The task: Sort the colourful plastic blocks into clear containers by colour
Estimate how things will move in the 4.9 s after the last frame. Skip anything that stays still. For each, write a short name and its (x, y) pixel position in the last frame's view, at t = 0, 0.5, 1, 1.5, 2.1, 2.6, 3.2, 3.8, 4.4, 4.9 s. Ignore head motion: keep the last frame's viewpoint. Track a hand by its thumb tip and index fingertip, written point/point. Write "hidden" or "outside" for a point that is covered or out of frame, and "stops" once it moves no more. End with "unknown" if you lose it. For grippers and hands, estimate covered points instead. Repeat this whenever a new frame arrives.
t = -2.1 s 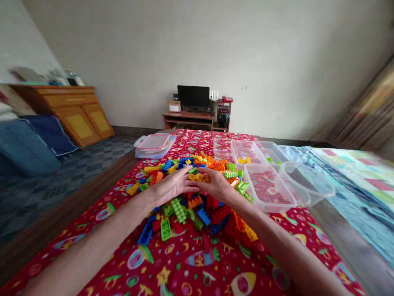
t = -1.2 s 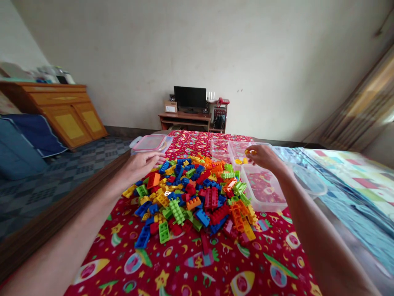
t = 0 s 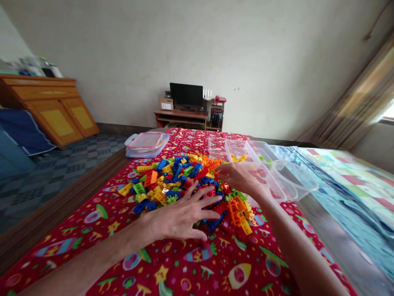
bunch of red blocks: (209, 195) (209, 195) (194, 190) (199, 183) (202, 181) (194, 182) (194, 184) (204, 181) (204, 182) (249, 158)
left hand: (205, 236)/(220, 218) (193, 197)/(199, 194) (180, 186)/(180, 186) (188, 182)/(190, 179) (195, 182)/(194, 163) (196, 186)/(193, 161) (196, 186)/(198, 162) (198, 178)/(198, 167) (202, 185)/(197, 164) (194, 177)/(197, 166)
right hand: (222, 176)/(214, 175) (212, 187)/(205, 184) (199, 196)/(197, 188) (205, 180)/(213, 186) (207, 177)/(204, 180) (202, 184)/(197, 176) (204, 186)/(200, 180) (207, 179)/(205, 174) (201, 179)/(201, 175) (244, 161)/(241, 154)

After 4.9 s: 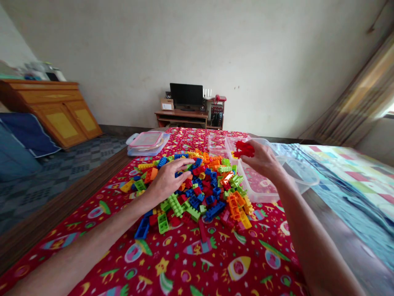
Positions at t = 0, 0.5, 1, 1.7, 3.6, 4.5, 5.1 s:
bunch of red blocks: (244, 149) (256, 177) stops
blue block: hidden hidden hidden (215, 175) (292, 167) (291, 182) (291, 182)
left hand: (193, 172)/(196, 162) (213, 212)/(225, 201) (210, 213)/(213, 204) (185, 176)/(187, 170) (193, 177)/(196, 176) (191, 179)/(192, 177) (217, 224)/(222, 219)
right hand: (242, 156)/(240, 149) (252, 159)/(251, 154) (234, 169)/(227, 164) (218, 177)/(210, 171) (288, 156)/(291, 159) (222, 175)/(216, 177) (216, 169)/(210, 165)

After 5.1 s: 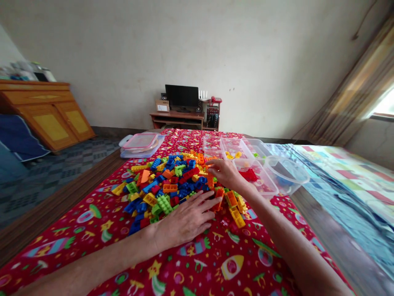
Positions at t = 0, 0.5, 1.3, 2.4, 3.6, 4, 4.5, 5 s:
orange block: (219, 197) (213, 196) (202, 182) (216, 134) (209, 148) stops
left hand: (210, 225)/(216, 219) (209, 220)/(216, 208) (198, 190)/(199, 182) (205, 207)/(207, 208) (187, 223)/(199, 217) (185, 177)/(190, 169) (185, 190)/(190, 186) (186, 195)/(191, 190)
right hand: (210, 170)/(204, 166) (207, 175)/(204, 172) (203, 185)/(196, 176) (217, 136)/(217, 128) (202, 183)/(193, 183) (205, 180)/(197, 181) (199, 200)/(191, 188) (202, 200)/(192, 189)

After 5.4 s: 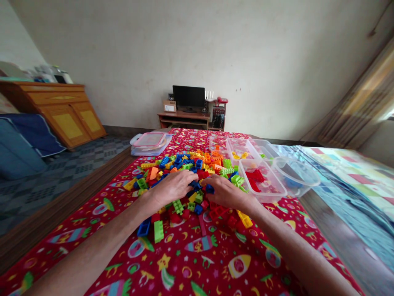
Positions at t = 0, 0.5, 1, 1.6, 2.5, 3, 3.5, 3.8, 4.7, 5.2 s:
small blue blocks: (209, 188) (211, 183) (210, 181) (209, 182) (210, 180) (254, 147) (287, 180) stops
bunch of blue blocks: hidden hidden hidden hidden hidden hidden hidden hidden (208, 186) (209, 176)
left hand: (191, 186)/(196, 184) (190, 188)/(197, 187) (189, 190)/(196, 189) (186, 190)/(195, 191) (206, 181)/(209, 180) (206, 179)/(215, 169) (194, 169)/(200, 170) (189, 171)/(195, 170) (194, 181)/(195, 181) (189, 189)/(193, 187)
right hand: (209, 195)/(200, 185) (209, 186)/(201, 179) (208, 186)/(201, 179) (207, 185)/(200, 180) (206, 172)/(206, 177) (251, 147)/(249, 147) (283, 160)/(284, 157) (248, 158)/(243, 158) (209, 192)/(206, 188) (207, 175)/(213, 181)

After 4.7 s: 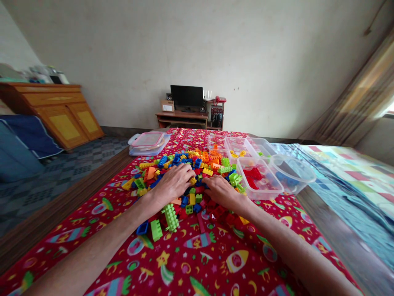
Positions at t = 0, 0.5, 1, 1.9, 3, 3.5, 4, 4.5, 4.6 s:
bunch of blue blocks: (206, 184) (207, 174) (215, 179) (214, 181) (279, 142) (294, 152) (293, 165) (291, 182) (291, 182)
left hand: (192, 180)/(193, 180) (188, 188)/(192, 186) (187, 186)/(190, 187) (196, 183)/(197, 175) (189, 168)/(192, 169) (181, 163)/(184, 164) (187, 175)/(191, 171) (188, 179)/(194, 174) (187, 177)/(194, 168)
right hand: (207, 190)/(204, 187) (204, 173)/(210, 179) (207, 171)/(213, 173) (204, 171)/(206, 177) (279, 131)/(275, 138) (288, 153)/(289, 155) (261, 147)/(258, 146) (214, 188)/(206, 180) (212, 190)/(204, 181)

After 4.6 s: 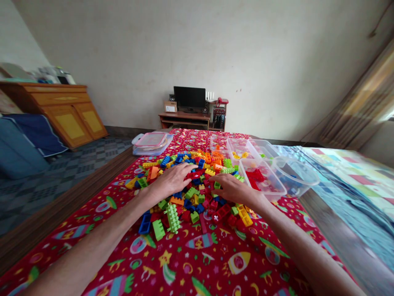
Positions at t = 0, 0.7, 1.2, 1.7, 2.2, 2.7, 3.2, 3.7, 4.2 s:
long red block: (193, 176) (195, 175) (194, 179) (199, 182) hidden hidden hidden hidden hidden
lime green block: hidden (215, 187) (214, 186) (215, 189) (205, 188) (203, 187) (202, 187) (202, 177) (199, 174)
left hand: (189, 177)/(197, 169) (194, 179)/(197, 174) (197, 182)/(203, 173) (202, 186)/(206, 181) (211, 195)/(206, 183) (213, 196)/(208, 178) (209, 196)/(210, 179) (208, 191)/(209, 172) (202, 185)/(206, 167)
right hand: (214, 191)/(207, 182) (234, 181)/(224, 178) (218, 183)/(207, 174) (211, 182)/(205, 177) (203, 181)/(204, 168) (209, 186)/(200, 171) (208, 185)/(198, 172) (213, 184)/(201, 168) (213, 180)/(207, 168)

